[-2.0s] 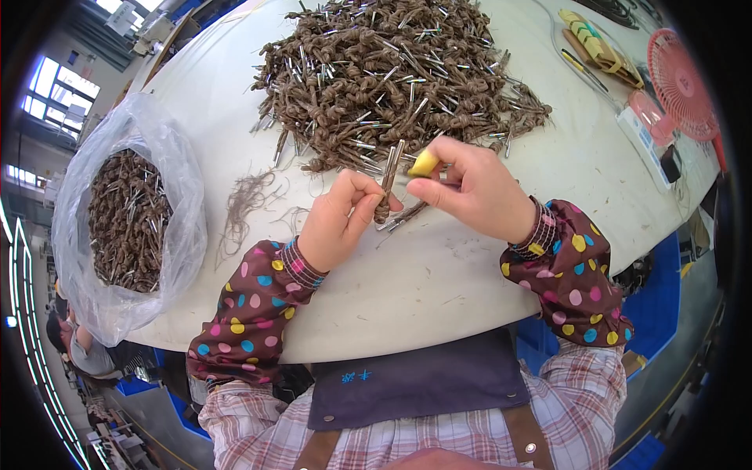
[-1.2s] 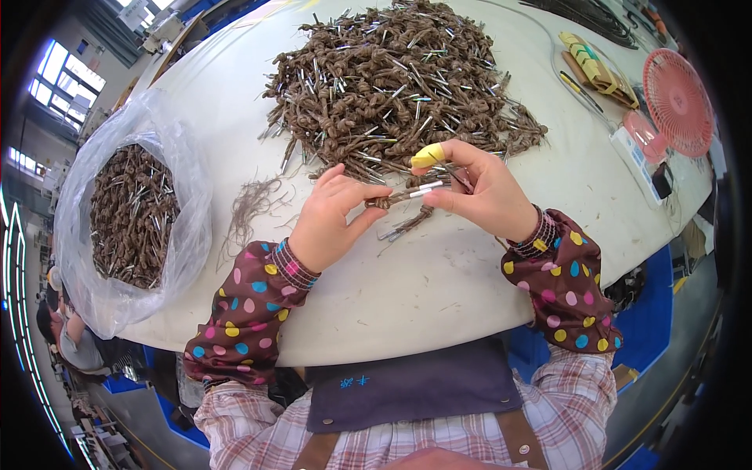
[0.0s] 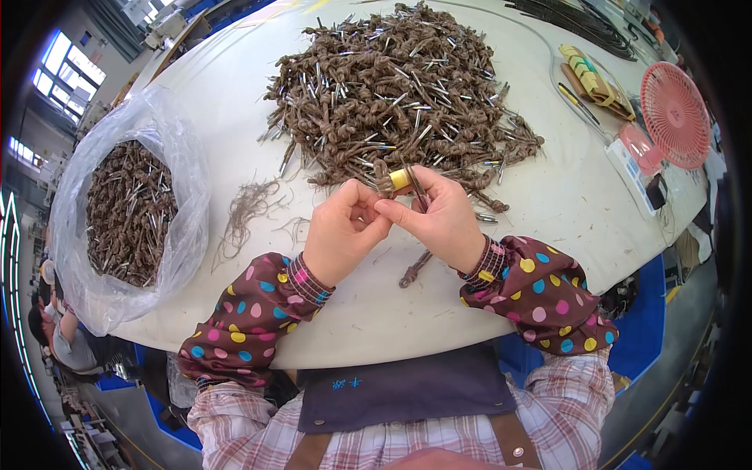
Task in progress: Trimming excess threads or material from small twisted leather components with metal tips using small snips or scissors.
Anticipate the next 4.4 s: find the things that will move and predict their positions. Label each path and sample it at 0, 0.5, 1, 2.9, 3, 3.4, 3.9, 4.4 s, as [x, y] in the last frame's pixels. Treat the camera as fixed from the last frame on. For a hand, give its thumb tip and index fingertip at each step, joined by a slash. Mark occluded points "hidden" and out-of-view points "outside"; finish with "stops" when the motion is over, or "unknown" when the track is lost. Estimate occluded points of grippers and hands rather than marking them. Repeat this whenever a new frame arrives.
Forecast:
small metal thread snips: [417, 190] [428, 197] [419, 196] [419, 201] [419, 203] [405, 205] [394, 209] [432, 192]
knotted brown cord with metal tips: [384, 188] [399, 205] [397, 213] [393, 212] [393, 214] [386, 206] [385, 210] [396, 195]
left hand: [389, 214]/[375, 207] [360, 198]/[371, 182] [369, 208]/[367, 200] [367, 198]/[367, 192] [368, 199]/[367, 193] [370, 201]/[368, 194] [374, 205]/[372, 199] [359, 190]/[358, 182]
right hand: [381, 206]/[388, 195] [403, 217]/[409, 211] [398, 218]/[399, 222] [399, 214]/[400, 218] [399, 215]/[400, 218] [396, 214]/[416, 192] [400, 217]/[418, 207] [406, 202]/[416, 192]

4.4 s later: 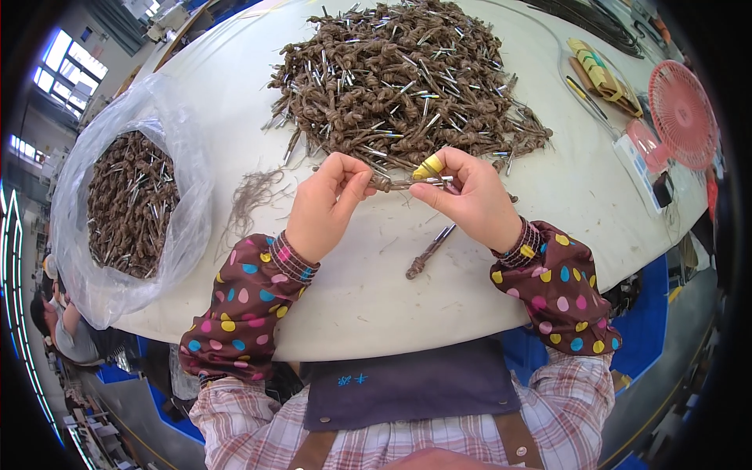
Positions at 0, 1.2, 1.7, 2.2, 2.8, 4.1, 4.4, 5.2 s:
small metal thread snips: [439, 182] [439, 184] [461, 163] [416, 209] [425, 188] [444, 170] stops
knotted brown cord with metal tips: [402, 184] [402, 217] [384, 190] [389, 197] [385, 195] [412, 203] [414, 206] [406, 211]
left hand: [364, 179]/[363, 171] [390, 212]/[395, 214] [382, 197]/[384, 196] [385, 201]/[386, 197] [383, 199]/[384, 196] [375, 196]/[377, 190] [389, 218]/[406, 184] [389, 215]/[396, 213]
right hand: [413, 192]/[422, 182] [413, 205]/[412, 198] [434, 168]/[447, 154] [404, 218]/[423, 205] [417, 195]/[424, 185] [418, 188]/[412, 171] [421, 187]/[415, 170] [418, 188]/[399, 148]

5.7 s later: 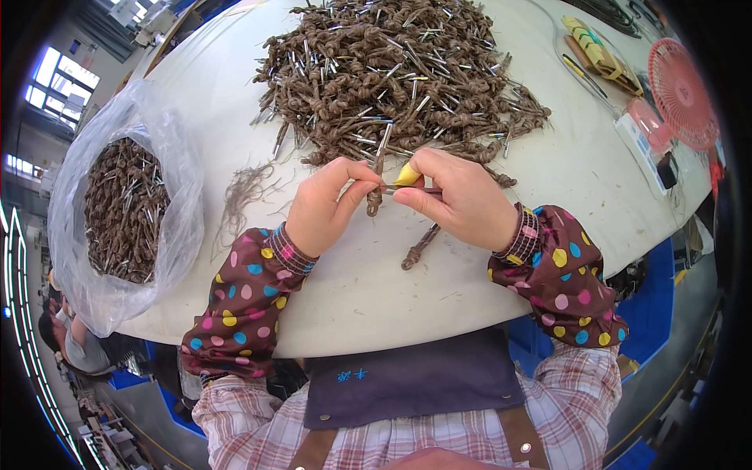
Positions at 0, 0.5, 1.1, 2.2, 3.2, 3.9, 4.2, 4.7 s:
small metal thread snips: [416, 189] [411, 197] [437, 145] [413, 177] [404, 189] [403, 189] [401, 190] [398, 193]
knotted brown cord with metal tips: [378, 174] [386, 184] [390, 193] [385, 187] [381, 189] stops
left hand: [370, 183]/[370, 178] [375, 191]/[376, 188] [353, 169]/[358, 167] [381, 198]/[387, 175] [373, 199]/[390, 179] stops
right hand: [400, 197]/[413, 183] [399, 206]/[414, 190] [408, 171]/[408, 159] [408, 192]/[424, 165] [410, 199]/[426, 183] stops

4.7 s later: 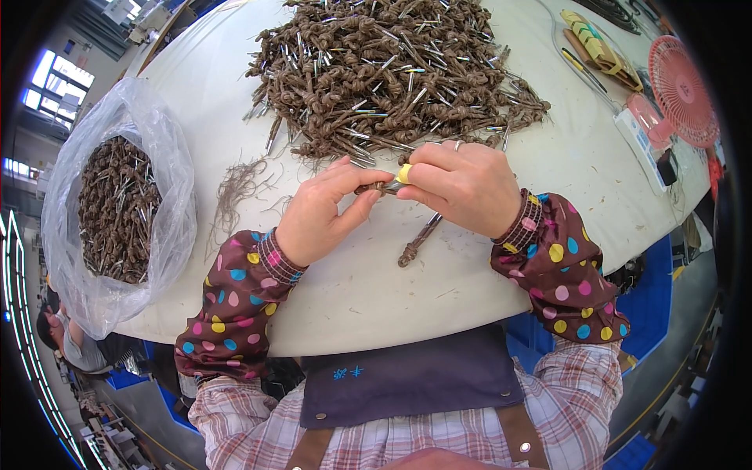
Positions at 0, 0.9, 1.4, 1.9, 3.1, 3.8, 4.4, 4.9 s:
small metal thread snips: [394, 188] [395, 196] [416, 177] [395, 195] [400, 177] [415, 175] [391, 200] [433, 159]
knotted brown cord with metal tips: [375, 187] [379, 193] [383, 181] [376, 184] [379, 181] [381, 181] [376, 183] [390, 177]
right hand: [405, 193]/[422, 180] [407, 199]/[422, 188] [405, 189]/[416, 160] [407, 188]/[392, 154] [409, 189]/[423, 169] [407, 182]/[419, 166] [405, 188]/[391, 166] [418, 165]/[435, 123]

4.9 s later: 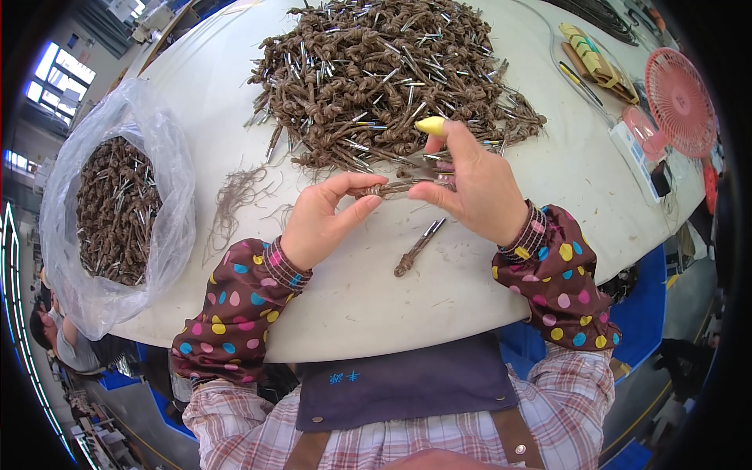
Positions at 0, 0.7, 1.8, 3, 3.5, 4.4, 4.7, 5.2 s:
small metal thread snips: [432, 172] [401, 192] [414, 206] [391, 187] [383, 186] [420, 191] [413, 191] [398, 184]
knotted brown cord with metal tips: [390, 188] [382, 195] [403, 293] stops
knotted brown cord with metal tips: hidden hidden [390, 192] [374, 194] [370, 193] [381, 192] [375, 193] [380, 202]
left hand: [375, 203]/[379, 181] [379, 206]/[386, 183] [356, 199]/[365, 180] [362, 194]/[356, 185] [357, 186]/[355, 183] [348, 195]/[359, 181] [344, 186]/[348, 180] [352, 189]/[350, 185]
right hand: [418, 178]/[436, 137] [404, 198]/[427, 184] [432, 197]/[416, 179] [389, 200]/[409, 173] [391, 196]/[407, 178] [390, 198]/[397, 196] [386, 202]/[389, 199] [387, 192]/[407, 173]

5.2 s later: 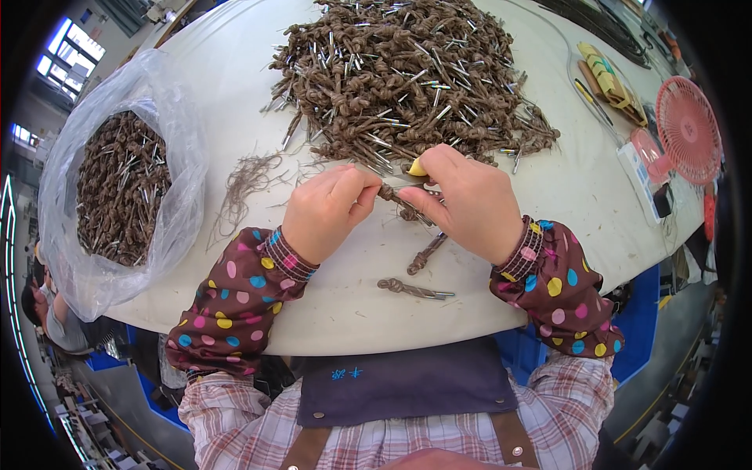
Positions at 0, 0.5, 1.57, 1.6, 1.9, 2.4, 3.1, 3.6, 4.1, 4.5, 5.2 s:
small metal thread snips: [418, 183] [392, 196] [420, 186] [421, 186] [428, 183] [429, 177] [439, 160] [437, 168] [435, 177] [432, 190] [415, 209]
knotted brown cord with metal tips: [397, 200] [388, 198] [393, 169] [393, 169] [394, 167] [394, 166] [398, 186] [392, 189] [394, 197] [391, 235] [381, 197]
knotted brown cord with metal tips: [412, 215] [406, 216] [414, 190] [413, 189] [399, 204] [396, 194] hidden hidden hidden hidden hidden
left hand: [370, 185]/[370, 181] [379, 192]/[375, 192] [368, 189]/[370, 169] [368, 188]/[370, 170] [368, 185]/[373, 167] [368, 186]/[373, 168] [381, 198]/[389, 177] [379, 200]/[386, 178] [380, 198]/[386, 191] [391, 219]/[392, 222] [372, 195]/[373, 195]
right hand: [407, 191]/[427, 173] [401, 199]/[416, 187] [436, 167]/[440, 167] [430, 176]/[439, 173] [405, 193]/[414, 170] [411, 189]/[422, 167] [407, 185]/[404, 167] [402, 181]/[409, 184] [401, 195]/[409, 188] [404, 217]/[402, 205] [400, 214]/[417, 207]

